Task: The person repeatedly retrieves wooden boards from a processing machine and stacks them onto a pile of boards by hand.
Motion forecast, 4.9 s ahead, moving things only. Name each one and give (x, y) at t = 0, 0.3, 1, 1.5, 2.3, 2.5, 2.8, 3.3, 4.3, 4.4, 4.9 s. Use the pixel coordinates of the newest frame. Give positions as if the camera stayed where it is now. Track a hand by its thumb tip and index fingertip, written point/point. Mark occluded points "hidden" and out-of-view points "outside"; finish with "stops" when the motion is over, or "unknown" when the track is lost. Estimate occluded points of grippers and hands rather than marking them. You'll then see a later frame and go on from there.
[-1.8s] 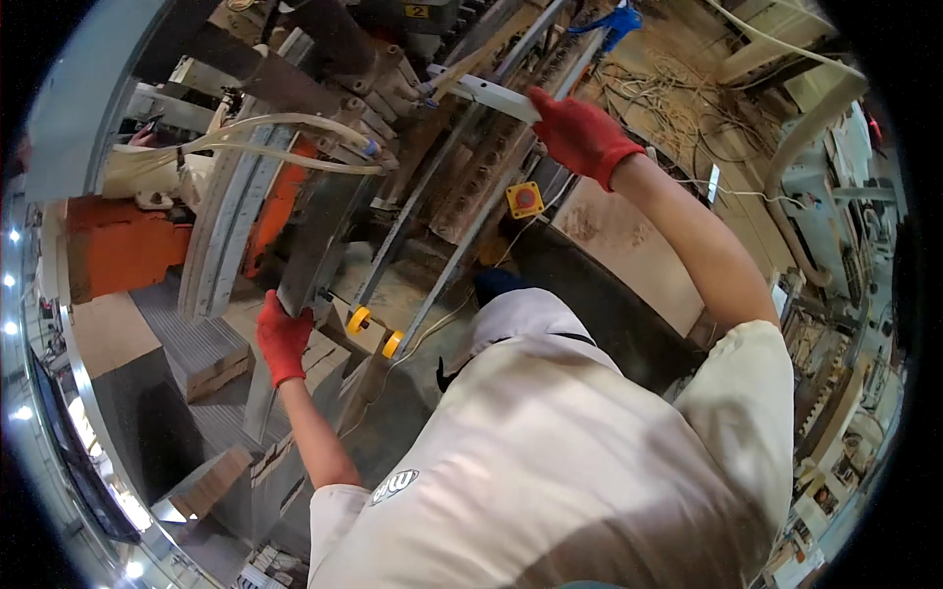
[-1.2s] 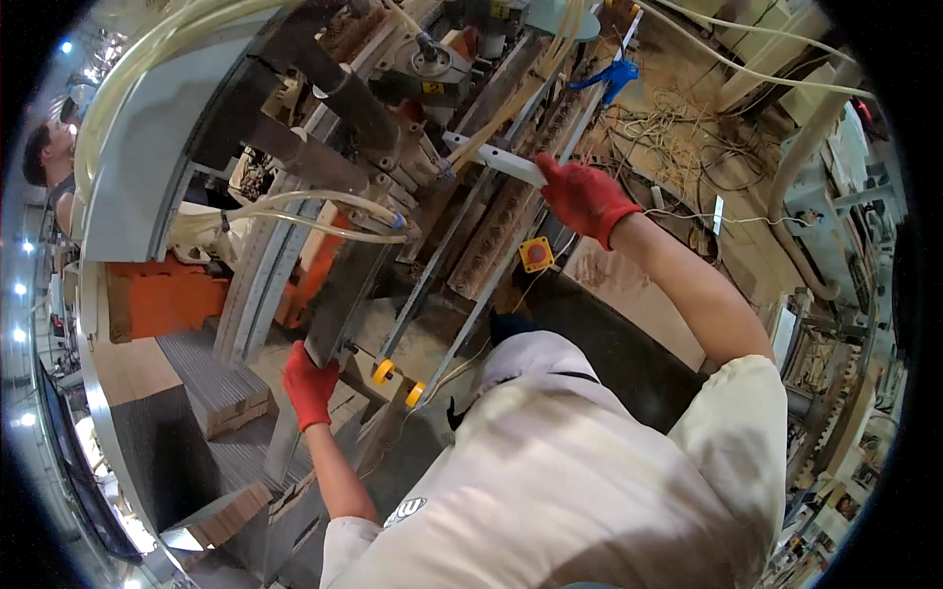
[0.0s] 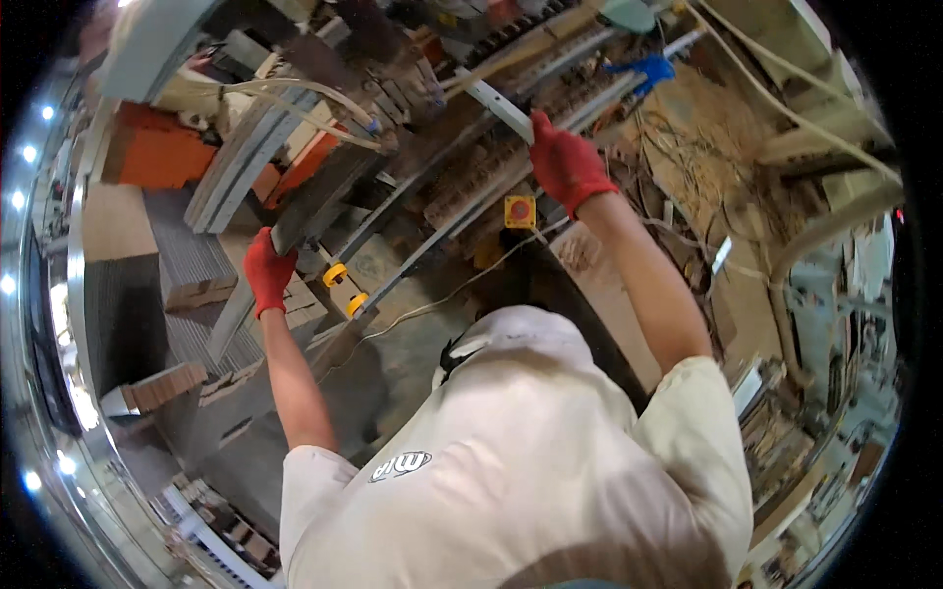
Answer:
short white board with holes: (508, 113) (509, 116) (522, 113) (558, 114) (559, 127) stops
long gray wooden board: (306, 209) (309, 215) (306, 219) (295, 231) (343, 385) (395, 458) (460, 488) (488, 516) hidden hidden hidden
left hand: (289, 248)/(273, 234) (298, 249)/(279, 236) (308, 240)/(288, 220) (281, 276)/(261, 255) (342, 460)/(316, 461) (419, 526)/(403, 540) (514, 480)/(511, 503) (490, 490)/(501, 503) (250, 426)/(241, 439) (203, 425)/(195, 437) (123, 350)/(125, 385)
right hand: (532, 131)/(542, 138) (537, 151)/(544, 128) (549, 135)/(557, 124) (567, 125)/(568, 127) (470, 185)/(469, 166) (443, 214)/(440, 201) (444, 208)/(436, 185) (422, 159)/(414, 141) (465, 190)/(472, 166) (463, 196)/(469, 174) (460, 226)/(463, 190)

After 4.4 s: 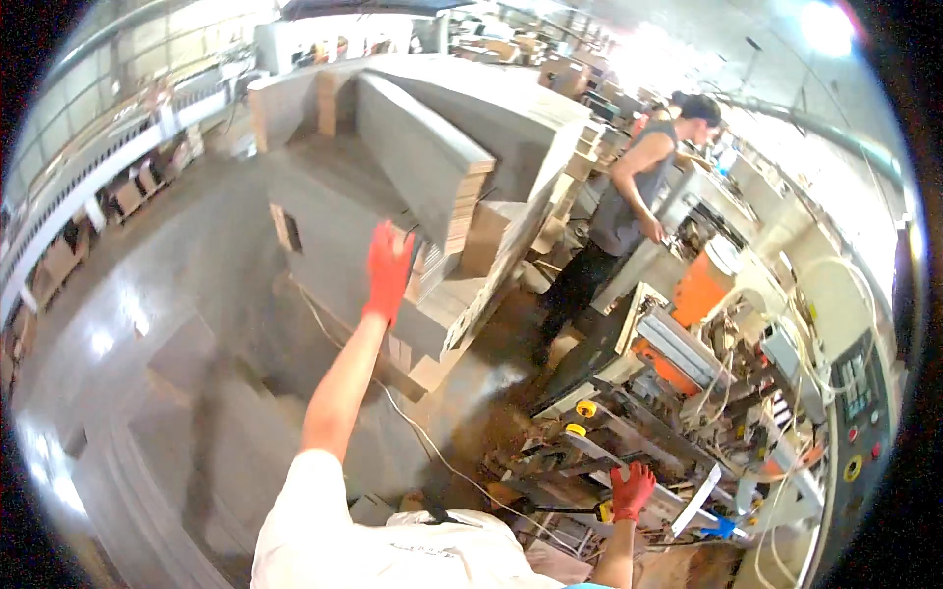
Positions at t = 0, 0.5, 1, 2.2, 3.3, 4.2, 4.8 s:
short white board with holes: (698, 501) (698, 501) (698, 501) (698, 501) (682, 495) (690, 491) (691, 473)
long gray wooden board: (427, 115) (401, 109) (367, 116) (537, 229) (577, 369) (582, 345) (576, 347)
left hand: (407, 245)/(380, 223) (463, 151)/(416, 134) (427, 190)/(433, 180) (467, 348)/(473, 316) (531, 346)/(553, 334) (549, 338)/(566, 327) (553, 338)/(566, 330)
right hand: (615, 469)/(631, 467) (596, 475)/(618, 467) (599, 469)/(618, 466) (657, 510)/(677, 511) (648, 526)/(660, 523) (655, 517)/(679, 501) (661, 507)/(677, 481)

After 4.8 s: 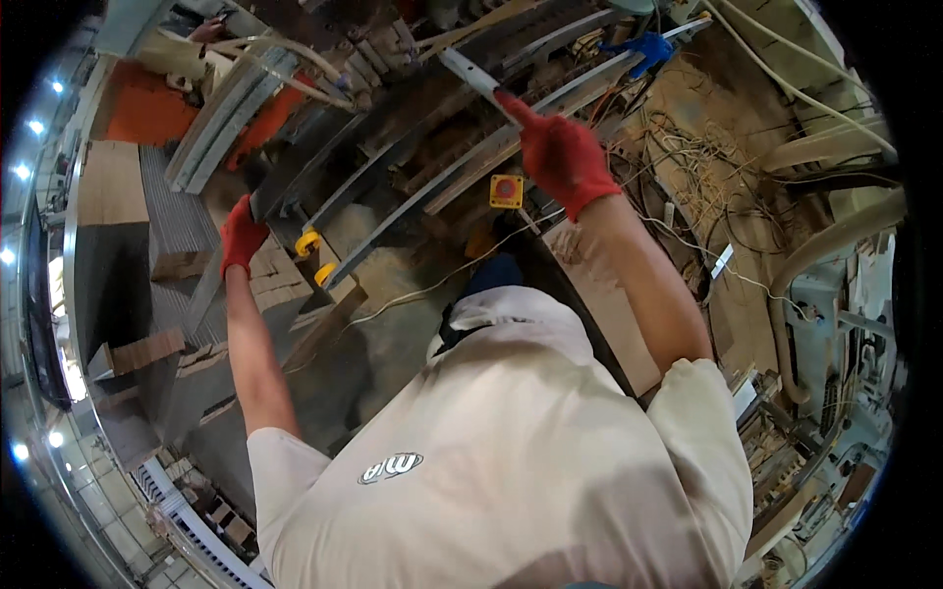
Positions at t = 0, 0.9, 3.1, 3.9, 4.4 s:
short white board with holes: (486, 85) (481, 80) (492, 98) (538, 88) (538, 88)
long gray wooden board: (283, 177) (283, 174) (271, 198) (319, 312) (384, 452)
left hand: (261, 218)/(255, 199) (256, 225)/(250, 202) (244, 255)/(230, 227) (305, 393)/(277, 384) (434, 474)/(414, 491)
right hand: (535, 140)/(504, 98) (531, 141)/(502, 100) (530, 145)/(516, 101) (465, 145)/(470, 108) (442, 60)/(440, 55)

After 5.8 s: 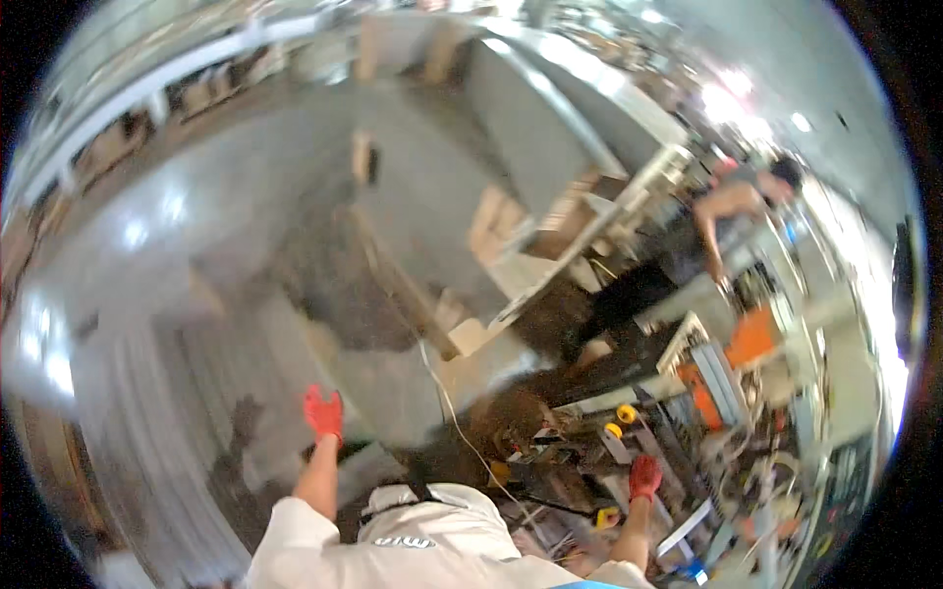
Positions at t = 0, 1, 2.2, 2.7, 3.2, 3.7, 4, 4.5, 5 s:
short white board with holes: (685, 527) (685, 527) (680, 539) (689, 553) (687, 518) (693, 512) (695, 513) (695, 513) (685, 516)
long gray wooden board: (553, 100) (588, 149) (565, 378) (611, 351) (612, 335) (606, 324) (603, 319) (612, 325) (612, 332)
left hand: (334, 390)/(319, 383) (629, 227)/(637, 240) (536, 345)/(562, 326) (602, 353)/(622, 336) (609, 341)/(627, 326) (606, 330)/(627, 318) (604, 328)/(624, 317) (615, 338)/(631, 327) (617, 342)/(632, 331)
right hand: (635, 466)/(638, 469) (626, 463)/(621, 470) (652, 542)/(652, 544) (654, 563)/(664, 557) (652, 538)/(678, 526) (649, 535)/(678, 519) (653, 539)/(677, 520) stops

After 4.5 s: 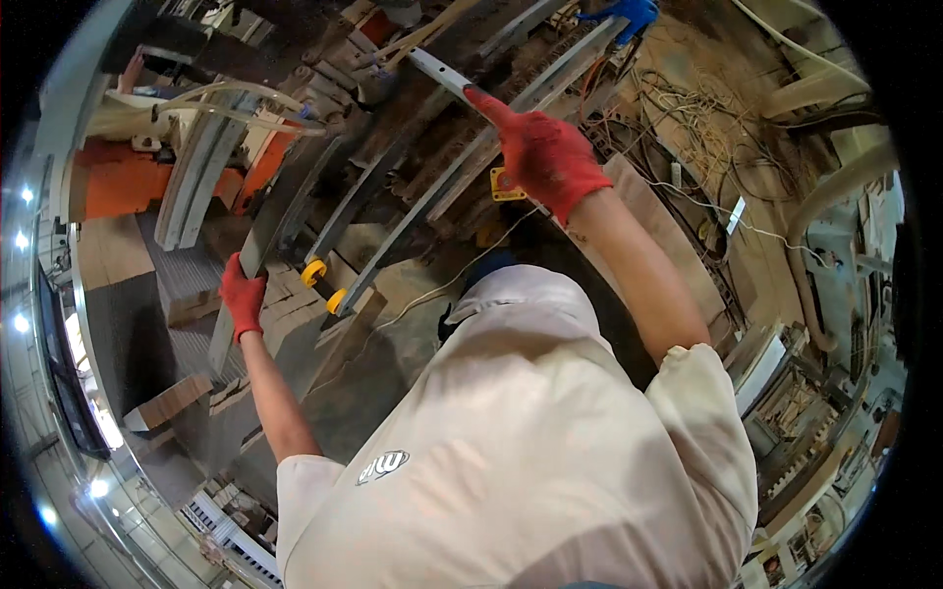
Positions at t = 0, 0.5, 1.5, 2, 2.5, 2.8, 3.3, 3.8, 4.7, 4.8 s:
short white board with holes: (452, 81) (466, 90) (458, 90) (463, 90) (539, 66) (542, 55) (529, 72) stops
long gray wooden board: (265, 225) (271, 223) (264, 229) (263, 241) (273, 254) (319, 297) (426, 440) (490, 514) hidden hidden
left hand: (260, 270)/(242, 254) (262, 267)/(244, 253) (262, 269)/(242, 255) (263, 287)/(237, 262) (265, 305)/(247, 284) (312, 377)/(283, 366) (475, 488)/(454, 502) (517, 482)/(524, 495) (360, 433)/(354, 442) (284, 424)/(274, 432)
right hand: (516, 149)/(477, 100) (511, 132)/(498, 90) (502, 127)/(502, 98) (511, 139)/(498, 98) (552, 82)/(548, 68) (557, 87)/(583, 54) (392, 200)/(385, 184) (393, 124)/(380, 105) (365, 191)/(384, 177) (373, 189)/(392, 178)

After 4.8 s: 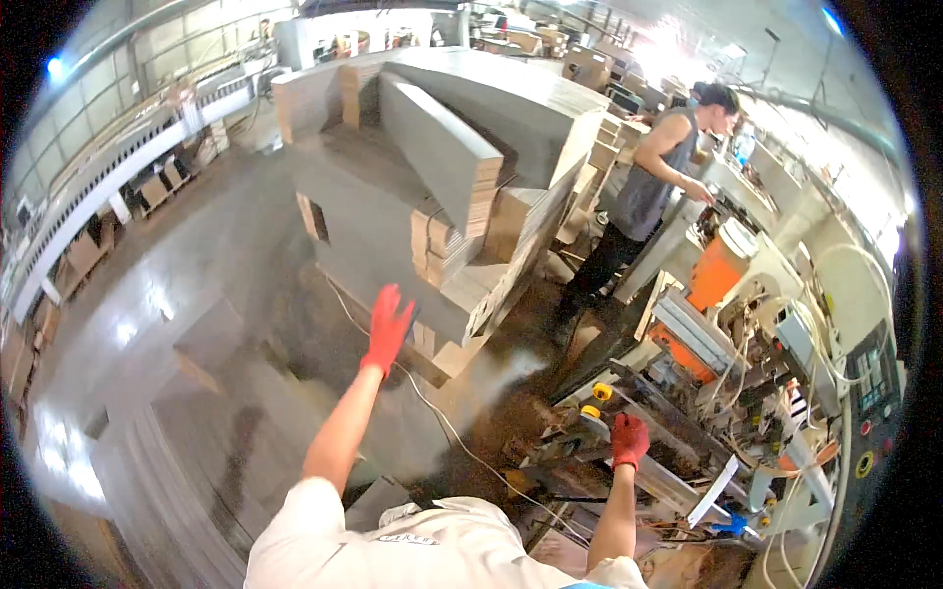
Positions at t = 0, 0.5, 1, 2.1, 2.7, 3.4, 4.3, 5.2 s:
short white board with holes: (715, 492) (715, 492) (715, 492) (707, 489) (704, 486) (707, 467) (710, 464) (716, 466)
long gray wooden board: (439, 112) (415, 112) (495, 174) (566, 364) (587, 337) (587, 326) (583, 322) (579, 321)
left hand: (404, 307)/(386, 287) (471, 149)/(439, 139) (547, 294)/(544, 258) (521, 343)/(540, 324) (566, 335)/(581, 318) (572, 325)/(584, 309) stops
right hand: (621, 414)/(621, 422) (604, 416)/(604, 429) (604, 411)/(603, 421) (681, 499)/(681, 498) (669, 518)/(692, 507) (675, 501)/(694, 476) (655, 501)/(686, 475) (667, 499)/(690, 476)

